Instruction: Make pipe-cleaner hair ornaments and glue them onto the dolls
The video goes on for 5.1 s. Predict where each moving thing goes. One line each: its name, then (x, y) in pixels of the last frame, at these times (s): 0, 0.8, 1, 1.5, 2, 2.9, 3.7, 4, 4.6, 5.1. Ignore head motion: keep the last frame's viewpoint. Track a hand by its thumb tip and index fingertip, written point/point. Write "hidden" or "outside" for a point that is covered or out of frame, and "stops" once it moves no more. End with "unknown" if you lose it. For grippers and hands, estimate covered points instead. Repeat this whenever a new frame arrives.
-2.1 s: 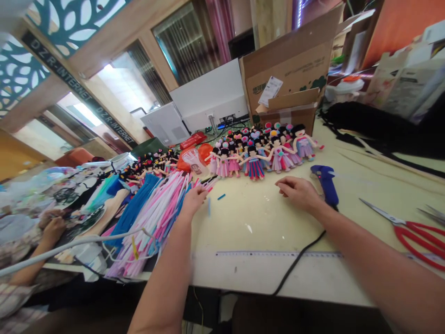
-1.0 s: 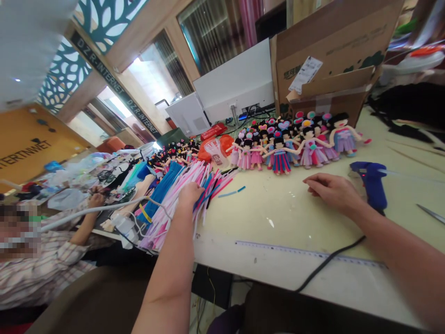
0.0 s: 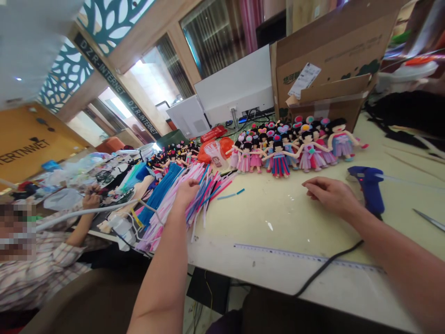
teal pipe cleaner: hidden (206, 187) (212, 187) (288, 191) (288, 182) (290, 189) (289, 182) (288, 183) (297, 185) (298, 187)
left hand: (200, 186)/(202, 184) (201, 192)/(202, 187) (209, 194)/(212, 189) (280, 194)/(285, 193) (282, 185)/(285, 186) (283, 196)/(283, 199) (282, 179)/(279, 185) (282, 178)/(281, 184) (283, 162)/(278, 161) (280, 163)/(277, 164)
right hand: (306, 186)/(303, 188) (299, 189)/(295, 191) (300, 187)/(294, 187) (293, 192)/(287, 191) (295, 183)/(291, 186) (293, 189)/(292, 193) (292, 185)/(293, 190) (291, 189)/(290, 193) (301, 187)/(296, 189) (292, 180)/(290, 180)

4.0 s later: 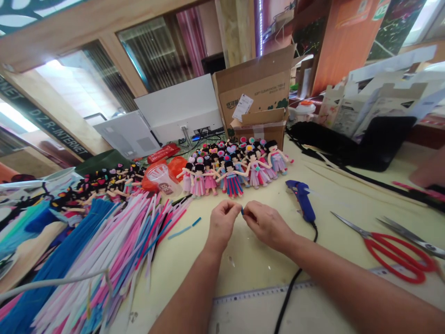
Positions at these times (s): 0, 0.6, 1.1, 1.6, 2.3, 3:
teal pipe cleaner: (243, 212) (252, 209) (253, 214) stops
doll with blue and pink striped skirt: (232, 181) (233, 179) (232, 185) (234, 191) (234, 199) (239, 192)
left hand: (237, 204)/(237, 210) (237, 183)/(233, 183) (233, 188)/(231, 188) (227, 189)/(236, 193) (227, 190)/(236, 188) (234, 194)/(235, 186)
right hand: (247, 215)/(247, 219) (256, 209)/(252, 211) (247, 205)/(245, 204) (246, 204)/(248, 206) (249, 203)/(251, 205) (249, 203)/(253, 207)

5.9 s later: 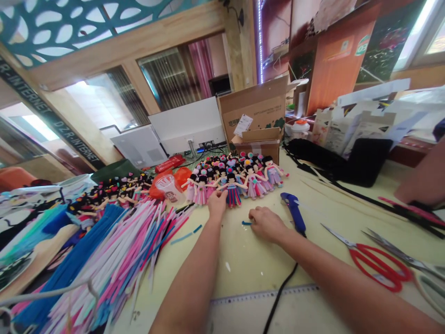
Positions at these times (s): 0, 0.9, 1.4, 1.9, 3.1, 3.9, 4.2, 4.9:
teal pipe cleaner: (248, 224) (243, 216) (241, 219) (242, 220) (236, 216) (238, 225) (239, 226) (238, 215)
right hand: (256, 223)/(251, 220) (247, 214)/(242, 217) (243, 217)/(246, 221) (244, 219)/(245, 223) (239, 218)/(240, 223) (243, 221)/(243, 225) (244, 223)/(243, 226) (241, 218)/(243, 222)

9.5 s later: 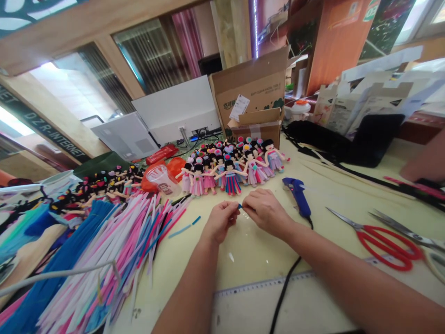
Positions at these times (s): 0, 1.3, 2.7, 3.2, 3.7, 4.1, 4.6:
left hand: (241, 202)/(236, 211) (241, 201)/(235, 210) (242, 202)/(235, 210) (242, 205)/(239, 213) (246, 210)/(239, 216) (242, 203)/(236, 211) (240, 199)/(240, 209)

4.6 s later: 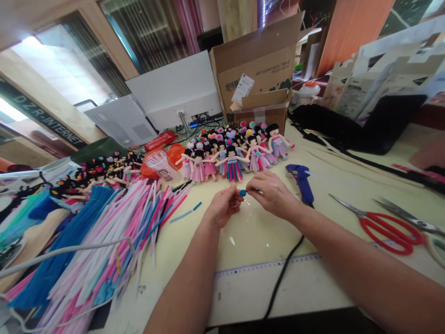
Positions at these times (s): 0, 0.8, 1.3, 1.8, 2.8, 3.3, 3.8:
left hand: (241, 184)/(241, 195) (245, 192)/(239, 197) (245, 187)/(239, 194) (247, 191)/(243, 192) (245, 191)/(241, 194) (247, 188)/(241, 191) (249, 199)/(248, 200)

